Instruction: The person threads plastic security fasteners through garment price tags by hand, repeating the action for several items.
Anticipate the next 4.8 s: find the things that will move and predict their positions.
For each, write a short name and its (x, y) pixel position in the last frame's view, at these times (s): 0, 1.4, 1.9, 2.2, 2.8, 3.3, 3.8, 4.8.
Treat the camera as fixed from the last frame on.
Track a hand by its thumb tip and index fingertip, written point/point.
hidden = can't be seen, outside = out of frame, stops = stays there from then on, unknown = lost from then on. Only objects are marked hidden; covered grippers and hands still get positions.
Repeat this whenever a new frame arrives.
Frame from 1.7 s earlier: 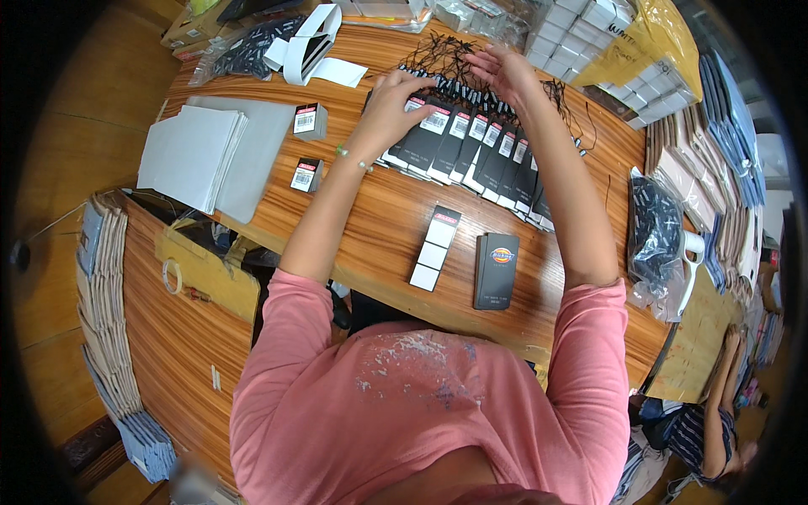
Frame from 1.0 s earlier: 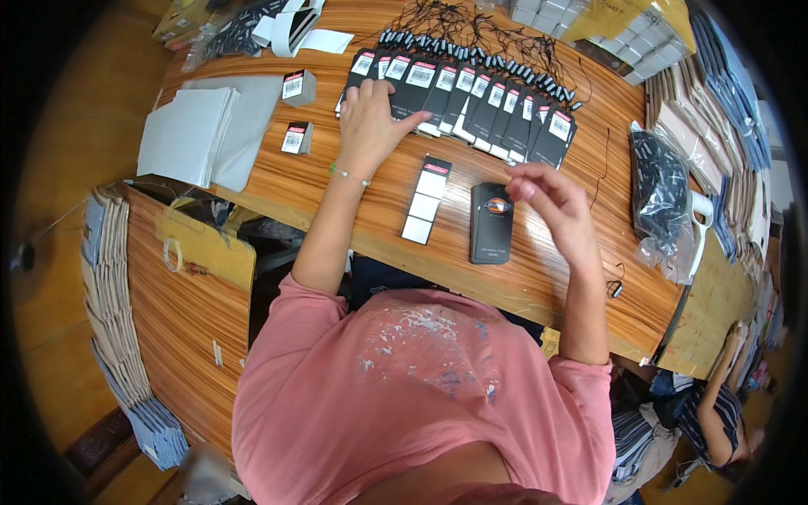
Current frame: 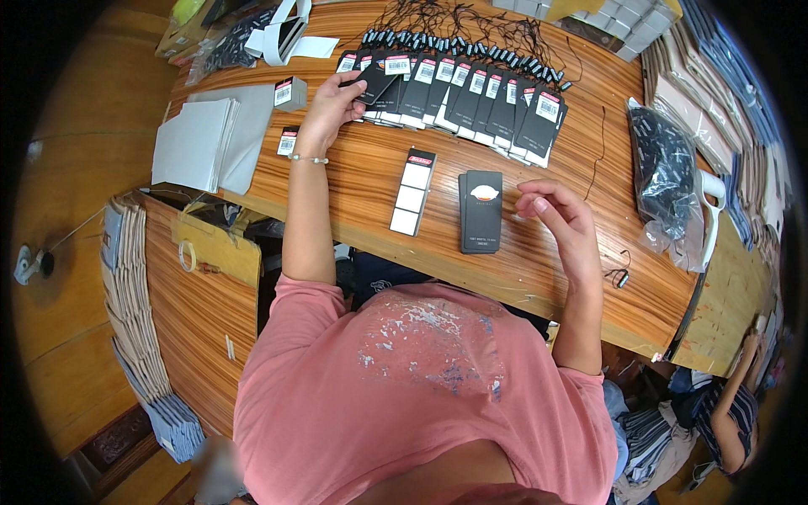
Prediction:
black hang tag with cord fastener: (380, 76) (388, 69) (422, 69) (480, 67) (418, 67) (433, 65) (434, 66) hidden
left hand: (364, 82)/(362, 77) (362, 80)/(389, 68) (404, 85)/(403, 72) (427, 6)/(438, 1) (456, 26)/(462, 27) (464, 35)/(466, 32) (469, 30)/(465, 13) (454, 26)/(455, 14)

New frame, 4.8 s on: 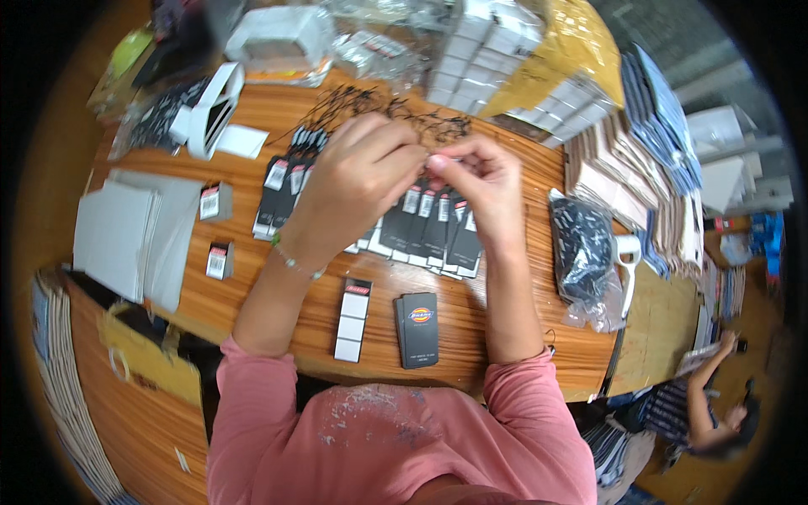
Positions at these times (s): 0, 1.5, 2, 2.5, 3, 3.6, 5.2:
black hang tag with cord fastener: hidden hidden (425, 225) (416, 241) (421, 231) (423, 218) (408, 206)
left hand: (411, 165)/(416, 155) (437, 190)/(433, 181) (445, 191)/(441, 185) (448, 186)/(451, 193) (449, 177)/(455, 183) (447, 182)/(451, 170) (441, 152)/(441, 158)
right hand: (434, 161)/(438, 157) (457, 186)/(460, 181) (459, 180)/(467, 182) (467, 177)/(480, 185) (475, 169)/(484, 176) (470, 167)/(481, 173) (460, 155)/(458, 154)

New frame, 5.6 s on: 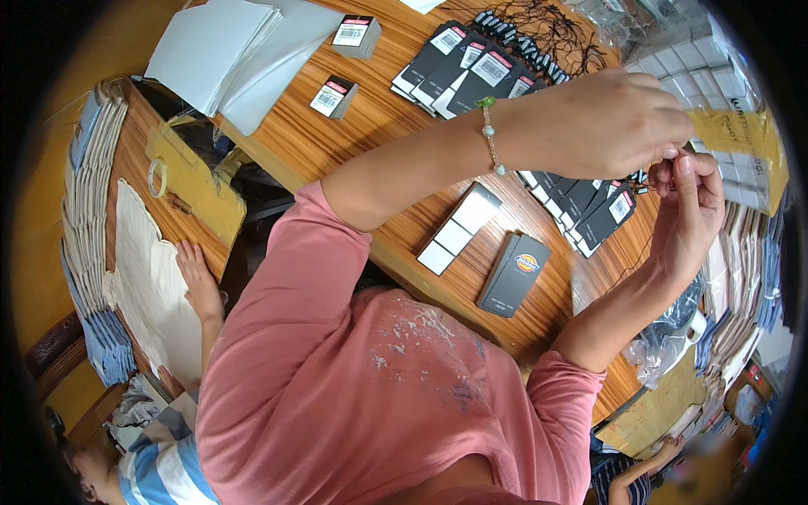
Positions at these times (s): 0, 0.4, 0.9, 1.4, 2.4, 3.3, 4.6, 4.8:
black hang tag with cord fastener: (602, 151) (600, 146) (580, 155) (620, 131) (615, 136) (618, 138) (609, 145) (617, 152)
left hand: (672, 156)/(669, 143) (666, 131)/(661, 130) (658, 120)/(659, 117) (658, 113)/(656, 102) (658, 124)/(662, 118) (645, 92)/(645, 95) (652, 125)/(654, 124) (652, 114)/(656, 112)
right hand: (682, 161)/(679, 155) (655, 153)/(672, 130) (669, 140)/(690, 137) (651, 132)/(653, 126) (655, 147)/(654, 150) (646, 132)/(644, 130) (647, 148)/(650, 148) (661, 140)/(660, 139)

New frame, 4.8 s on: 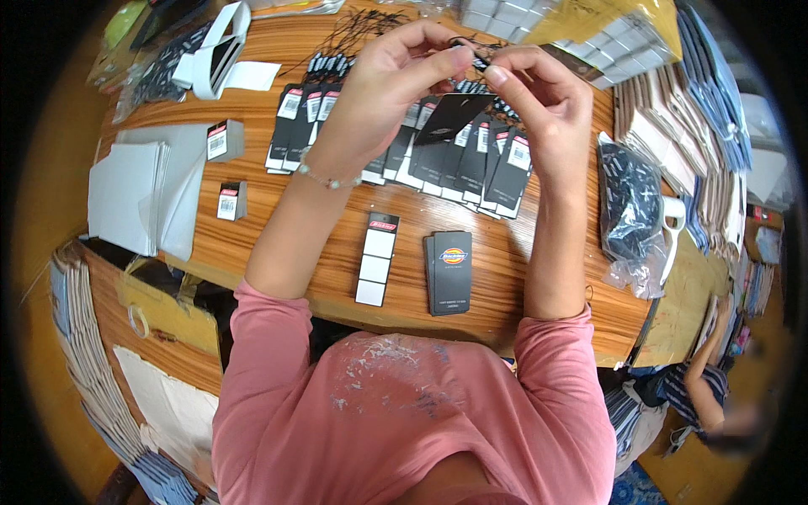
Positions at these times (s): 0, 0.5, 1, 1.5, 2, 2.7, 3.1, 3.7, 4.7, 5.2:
black hang tag with cord fastener: (452, 117) (440, 134) (434, 100) (430, 103) (433, 107) (434, 121) hidden hidden (445, 108) (441, 119)
left hand: (461, 59)/(469, 52) (455, 76)/(457, 67) (455, 57)/(458, 53) (452, 49)/(458, 47) (454, 51)/(461, 46) (470, 61)/(469, 55) (474, 63)/(470, 58) (474, 60)/(477, 59) (453, 48)/(458, 51) (479, 69)/(478, 70)
right hand: (489, 74)/(492, 73) (477, 100)/(479, 94) (470, 87)/(476, 87) (479, 78)/(475, 78) (477, 74)/(476, 76) (484, 78)/(485, 76) (483, 86)/(485, 84) (485, 84)/(490, 82) (477, 75)/(476, 75) (506, 81)/(499, 69)

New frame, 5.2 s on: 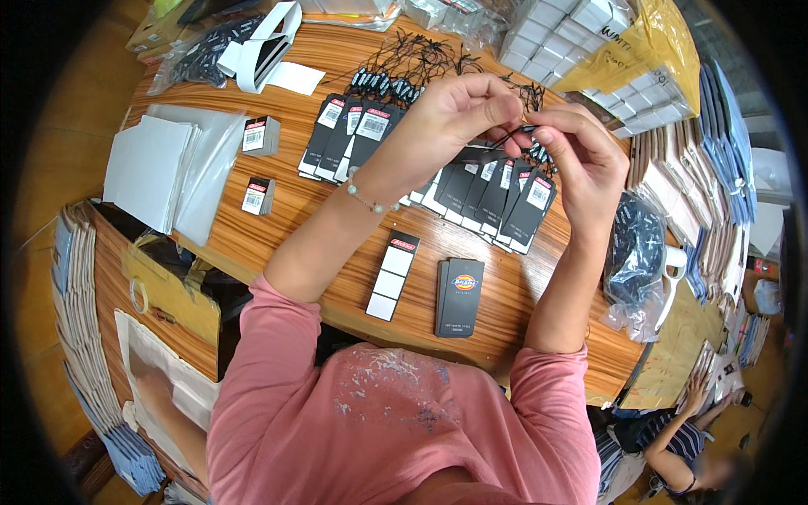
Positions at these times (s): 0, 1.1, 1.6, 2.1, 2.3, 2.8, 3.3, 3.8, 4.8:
black hang tag with cord fastener: (477, 154) (499, 148) (492, 158) hidden hidden hidden (503, 160) (506, 163) (492, 157)
left hand: (519, 114)/(516, 115) (514, 120)/(510, 111) (519, 119)/(509, 112) (523, 124)/(517, 118) (521, 125)/(513, 120) (523, 128)/(513, 124) (522, 116)/(526, 122) (523, 127)/(518, 121) (483, 99)/(478, 102)

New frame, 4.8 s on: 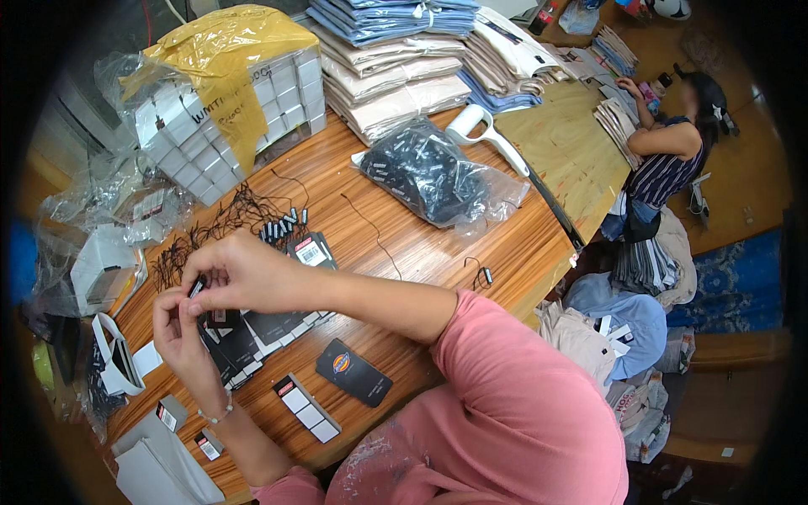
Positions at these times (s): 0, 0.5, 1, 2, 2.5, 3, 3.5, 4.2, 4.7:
black hang tag with cord fastener: (222, 318) (224, 324) (231, 328) (238, 343) (242, 347) (252, 360) hidden hidden (235, 329)
left hand: (185, 296)/(190, 297) (190, 315)/(191, 319) (198, 324)/(196, 330) (189, 341)/(196, 343) (195, 331)/(201, 329) (207, 321)/(212, 302) (210, 279)/(198, 267) (207, 284)/(200, 278) (196, 307)/(181, 305)
right hand: (197, 303)/(196, 288) (203, 318)/(207, 304) (206, 322)/(204, 313) (188, 334)/(194, 322) (192, 328)/(196, 319) (219, 329)/(214, 313) (222, 283)/(221, 266) (226, 265)/(226, 257) (213, 311)/(215, 298)

